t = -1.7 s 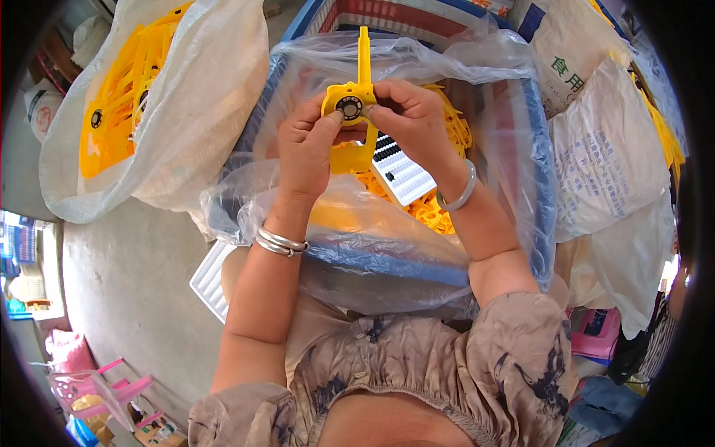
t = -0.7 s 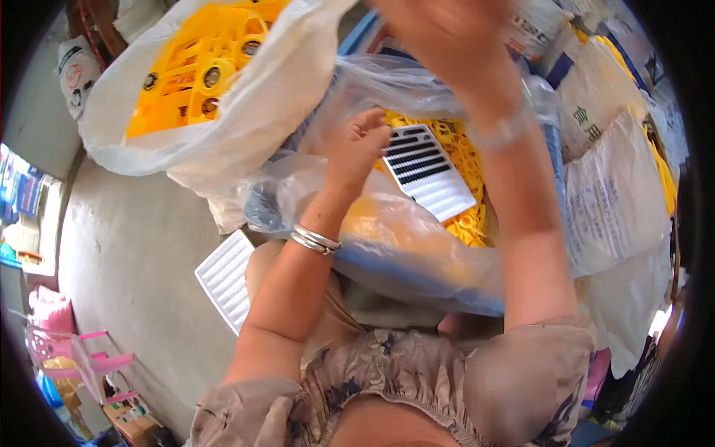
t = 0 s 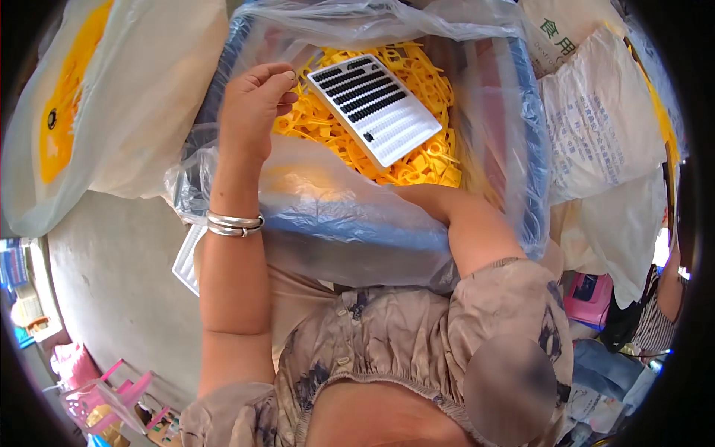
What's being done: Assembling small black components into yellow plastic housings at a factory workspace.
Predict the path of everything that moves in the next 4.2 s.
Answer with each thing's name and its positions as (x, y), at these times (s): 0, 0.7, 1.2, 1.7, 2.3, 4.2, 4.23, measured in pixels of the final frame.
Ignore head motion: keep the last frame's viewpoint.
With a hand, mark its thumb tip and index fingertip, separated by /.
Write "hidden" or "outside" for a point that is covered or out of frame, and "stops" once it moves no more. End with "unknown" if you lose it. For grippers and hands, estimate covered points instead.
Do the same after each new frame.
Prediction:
yellow plastic housing: hidden (319, 98) (339, 85) (275, 66) (290, 77) (320, 87) (321, 88)
small black ring bearing: hidden hidden hidden (367, 137) hidden (344, 63) (336, 67)
left hand: (289, 73)/(294, 68) (284, 71)/(289, 64) (325, 102)/(323, 42) (270, 59)/(282, 56) (277, 65)/(284, 58) (314, 94)/(323, 62) (316, 94)/(324, 61)
right hand: (318, 165)/(316, 156) (338, 103)/(330, 95) (357, 59)/(333, 53) (368, 131)/(370, 130) (367, 135)/(366, 135) (353, 75)/(352, 52) (344, 83)/(343, 58)

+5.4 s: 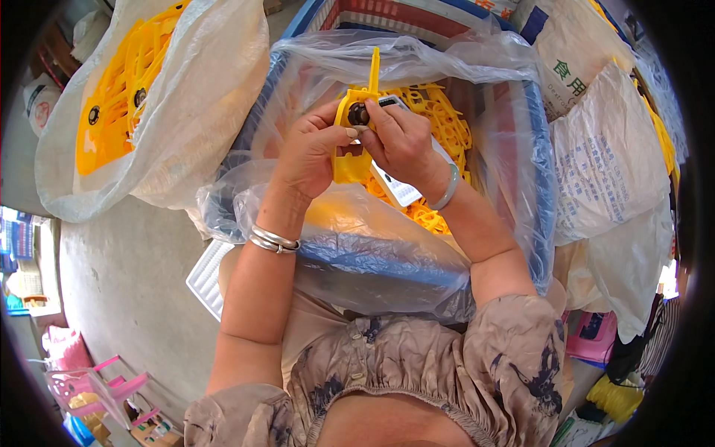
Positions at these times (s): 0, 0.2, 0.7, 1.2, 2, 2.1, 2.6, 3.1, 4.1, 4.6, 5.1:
yellow plastic housing: (354, 125) (351, 123) (351, 113) (357, 117) (359, 113) (362, 111) (357, 114) (360, 120) (411, 75) hidden hidden
small black ring bearing: (357, 113) (357, 114) (352, 116) (357, 113) (361, 115) (365, 114) (356, 113) (356, 107) (420, 67) hidden hidden
left hand: (355, 133)/(362, 105) (359, 132)/(366, 106) (349, 122)/(357, 105) (349, 120)/(356, 99) (352, 124)/(353, 100) (355, 124)/(357, 100) (346, 121)/(353, 99) (345, 115)/(354, 96) (336, 107)/(332, 90) (319, 109)/(324, 106) (335, 118)/(339, 115)
right hand: (362, 130)/(369, 105) (362, 131)/(368, 105) (359, 136)/(367, 109) (368, 129)/(372, 114) (365, 131)/(377, 121) (372, 126)/(385, 118) (361, 130)/(374, 121) (372, 120)/(367, 108) (418, 83)/(420, 66) outside (337, 199)/(339, 201)

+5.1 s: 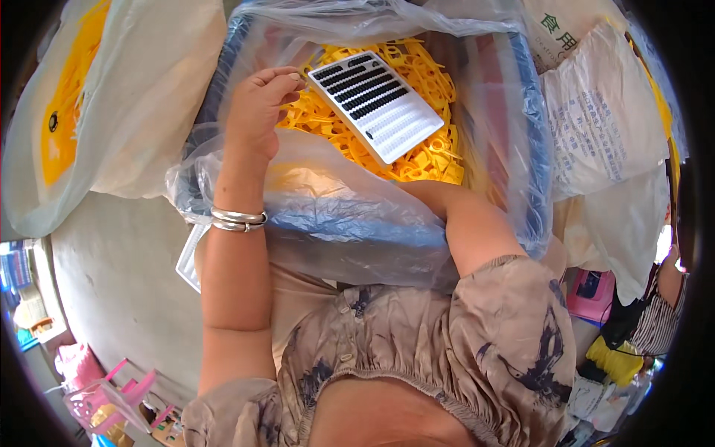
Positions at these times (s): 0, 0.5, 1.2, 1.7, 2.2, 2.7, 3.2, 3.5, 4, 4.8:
yellow plastic housing: hidden hidden (336, 68) (324, 109) (300, 74) (289, 79) (304, 83) (306, 74) (313, 76) (322, 83)
small black ring bearing: hidden hidden hidden hidden (368, 134) (363, 106) (354, 60) (344, 60) (349, 57) (327, 64)
left hand: (296, 75)/(301, 71) (291, 77)/(299, 71) (312, 75)/(295, 57) (319, 76)/(344, 75) (268, 55)/(309, 49) (262, 58)/(300, 53) (277, 56)/(319, 57) (271, 59)/(324, 56) (295, 73)/(323, 58) (288, 58)/(333, 59)
right hand: (314, 163)/(317, 165) (337, 170)/(340, 168) (343, 66)/(342, 61) (337, 64)/(324, 52) (368, 135)/(369, 136) (369, 131)/(368, 132) (367, 65)/(365, 59) (357, 64)/(352, 52) (349, 58)/(346, 42) (344, 71)/(336, 50)

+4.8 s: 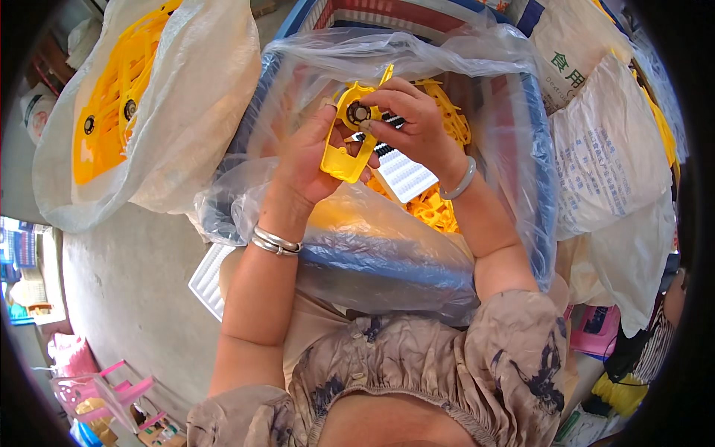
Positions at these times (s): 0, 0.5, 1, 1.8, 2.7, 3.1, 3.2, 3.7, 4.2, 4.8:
left hand: (324, 102)/(364, 107) (335, 104)/(364, 109) (344, 109)/(364, 106) (351, 138)/(362, 111) (353, 138)/(363, 112) (359, 125)/(364, 111) (357, 125)/(363, 112) (357, 128)/(364, 112) (363, 135)/(367, 112) (353, 128)/(357, 110)
right hand: (373, 119)/(367, 100) (372, 117)/(373, 104) (372, 116)/(375, 106) (376, 122)/(374, 107) (373, 124)/(373, 111) (371, 128)/(374, 113) (370, 128)/(374, 115) (373, 128)/(379, 116) (373, 129)/(377, 118) (363, 127)/(372, 121)

